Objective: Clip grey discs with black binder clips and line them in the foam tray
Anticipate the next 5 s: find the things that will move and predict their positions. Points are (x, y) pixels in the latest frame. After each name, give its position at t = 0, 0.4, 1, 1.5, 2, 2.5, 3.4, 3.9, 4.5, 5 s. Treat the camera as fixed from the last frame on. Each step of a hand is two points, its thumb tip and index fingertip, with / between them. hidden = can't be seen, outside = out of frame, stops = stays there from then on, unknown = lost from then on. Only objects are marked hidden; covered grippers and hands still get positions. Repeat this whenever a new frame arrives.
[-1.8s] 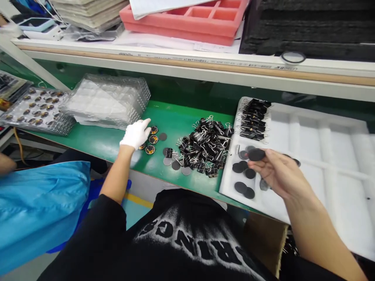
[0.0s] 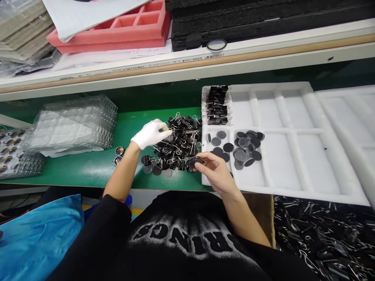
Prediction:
grey disc: (196, 162) (192, 152) (197, 159) (199, 148) (208, 147) (185, 155) (199, 157) (198, 158) (199, 157) (200, 156)
round metal watch case: (196, 164) (192, 155) (197, 161) (199, 150) (207, 149) (185, 157) (199, 159) (198, 161) hidden hidden
black binder clip: hidden (185, 147) (189, 161) (193, 152) (202, 156) (183, 161) (209, 159) (208, 160) (209, 158) (209, 156)
black binder clip: hidden hidden hidden hidden hidden (173, 143) (189, 153) (189, 159) (189, 159) (198, 157)
left hand: (170, 131)/(165, 135) (175, 142)/(178, 147) (183, 161)/(172, 164) (184, 160)/(176, 168) (165, 137)/(166, 140) (163, 133)/(157, 143) (179, 157)/(170, 162) (182, 161)/(173, 166) (188, 149)/(180, 165) (189, 159)/(187, 164)
right hand: (193, 163)/(194, 158) (188, 156)/(188, 151) (197, 159)/(197, 155) (197, 148)/(198, 148) (204, 146)/(202, 146) (183, 157)/(184, 152) (196, 160)/(194, 154) (194, 162)/(191, 156) (195, 166)/(198, 162) (202, 166)/(204, 141)

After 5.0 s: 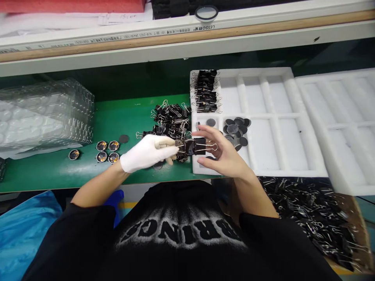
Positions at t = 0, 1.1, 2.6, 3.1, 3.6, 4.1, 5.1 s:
black binder clip: (200, 146) (201, 145) (232, 76) stops
black binder clip: (187, 147) (186, 147) (223, 76) stops
grey disc: hidden hidden hidden (226, 129) (218, 130) (207, 126) (154, 140)
round metal watch case: (114, 145) (114, 145) (110, 148) (125, 130) (102, 133) (114, 149) (148, 143)
left hand: (179, 150)/(177, 155) (181, 149)/(179, 152) (119, 150)/(112, 138) (131, 133)/(129, 125) (105, 135)/(106, 127) (119, 152)/(116, 145) (150, 146)/(144, 141)
right hand: (193, 156)/(194, 130) (192, 149)/(192, 144) (223, 125)/(224, 119) (223, 130)/(219, 129) (216, 132)/(213, 129) (208, 131)/(207, 127) (149, 140)/(150, 137)

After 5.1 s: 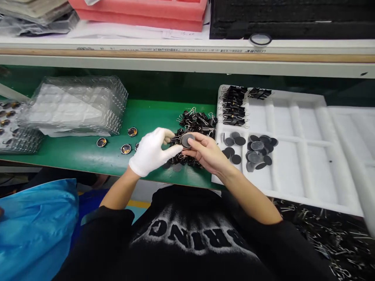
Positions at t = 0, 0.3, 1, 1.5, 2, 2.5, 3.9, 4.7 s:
grey disc: (187, 140) (192, 141) (205, 146) (201, 148) (220, 148) (211, 150) (205, 145) (213, 136)
round metal watch case: (186, 141) (191, 142) (208, 148) (210, 149) (231, 150) (220, 152) hidden (219, 138)
black binder clip: hidden hidden (170, 136) (196, 136) (207, 146) (210, 152) (214, 144) (226, 133)
black binder clip: hidden hidden hidden hidden hidden hidden (197, 144) (207, 138)
left hand: (181, 145)/(175, 139) (184, 145)/(178, 156) (165, 130)/(155, 133) (185, 141)/(176, 147) (191, 150)/(179, 154) (193, 157)/(178, 160) (192, 147)/(178, 151) (199, 142)/(191, 150)
right hand: (185, 139)/(182, 137) (190, 139)/(188, 137) (204, 145)/(202, 142) (198, 150)/(195, 146) (216, 150)/(212, 145) (208, 155)/(203, 147) (198, 156)/(202, 143) (213, 134)/(215, 135)

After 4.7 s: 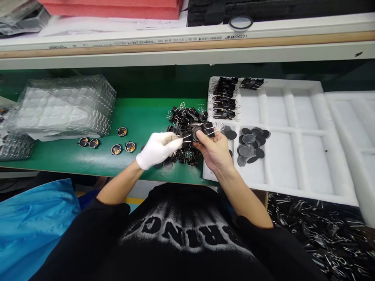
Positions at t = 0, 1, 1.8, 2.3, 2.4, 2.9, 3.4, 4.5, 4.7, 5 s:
grey disc: (197, 133) (203, 140) hidden hidden hidden hidden hidden hidden hidden hidden
black binder clip: (207, 129) (212, 141) (263, 83) (260, 83) (256, 88) stops
black binder clip: (190, 135) (198, 140) (249, 83) (248, 84) (245, 89) stops
grey disc: hidden hidden hidden hidden hidden (254, 134) (240, 131) (189, 157) (186, 157) (175, 154)
round metal watch case: (130, 147) (130, 147) (130, 147) (130, 147) (130, 147) (132, 148) (160, 137) (189, 160) (186, 159) (177, 156)
black binder clip: hidden hidden hidden hidden hidden hidden hidden hidden (155, 153) (171, 144)
left hand: (183, 140)/(177, 148) (191, 139)/(193, 138) (170, 156)/(178, 150) (160, 150)/(167, 143) (146, 147)/(152, 138) (133, 153)/(131, 141) (164, 143)/(158, 131) (156, 150)/(144, 156) (146, 143)/(139, 151) (159, 141)/(159, 155)
right hand: (196, 131)/(201, 131) (207, 151)/(204, 132) (262, 87)/(262, 82) (251, 92)/(257, 82) (257, 96)/(264, 87) (256, 138)/(250, 136) (243, 131)/(242, 126) (185, 159)/(186, 154) (183, 157)/(184, 152) (175, 155)/(176, 150)

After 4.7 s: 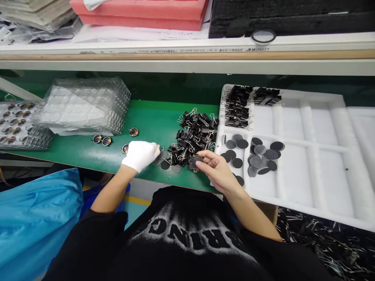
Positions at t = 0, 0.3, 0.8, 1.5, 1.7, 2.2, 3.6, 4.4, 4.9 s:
grey disc: (196, 162) (187, 158) (196, 159) (201, 141) (215, 140) (212, 149) (197, 152) (228, 150) hidden
round metal watch case: (196, 164) (187, 160) (195, 161) (201, 143) (215, 142) (212, 152) (197, 154) hidden hidden
black binder clip: (163, 155) (183, 148) (189, 154) (197, 145) (209, 146) (210, 159) (203, 157) (238, 153) (271, 98)
black binder clip: hidden hidden hidden hidden hidden (177, 134) (190, 143) (220, 150) (259, 97)
left hand: (157, 145)/(149, 152) (171, 144)/(169, 157) (185, 154)/(169, 158) (187, 151)/(180, 163) (175, 135)/(173, 147) (176, 129)/(174, 133) (186, 110)/(191, 133) (212, 144)/(216, 133) (192, 151)/(199, 145)
right hand: (194, 161)/(194, 157) (188, 160)/(188, 154) (195, 161)/(194, 155) (199, 141)/(200, 139) (213, 139)/(211, 135) (208, 150)/(207, 148) (191, 152)/(192, 150) (225, 157)/(223, 140) (275, 104)/(277, 99)

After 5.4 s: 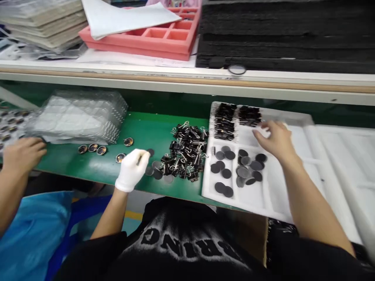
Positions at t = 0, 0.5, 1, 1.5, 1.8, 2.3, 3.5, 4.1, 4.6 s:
grey disc: hidden (246, 160) (197, 139) (162, 132) (160, 132) (162, 130) (166, 132) (163, 135) hidden
round metal watch case: (128, 141) (128, 141) (152, 135) (155, 133) (156, 134) (159, 132) (164, 133) (161, 137) hidden
left hand: (145, 153)/(148, 156) (133, 147)/(126, 135) (155, 138)/(152, 133) (162, 139)/(157, 133) (161, 139)/(156, 130) (174, 142)/(173, 145) (148, 116)/(146, 120) (149, 118)/(147, 120) (166, 136)/(163, 134)
right hand: (249, 133)/(251, 129) (240, 162)/(240, 155) (199, 138)/(195, 132) (164, 137)/(160, 132) (161, 137)/(160, 135) (162, 135)/(161, 130) (166, 138)/(164, 131) (162, 141)/(161, 134) (165, 133)/(163, 117)

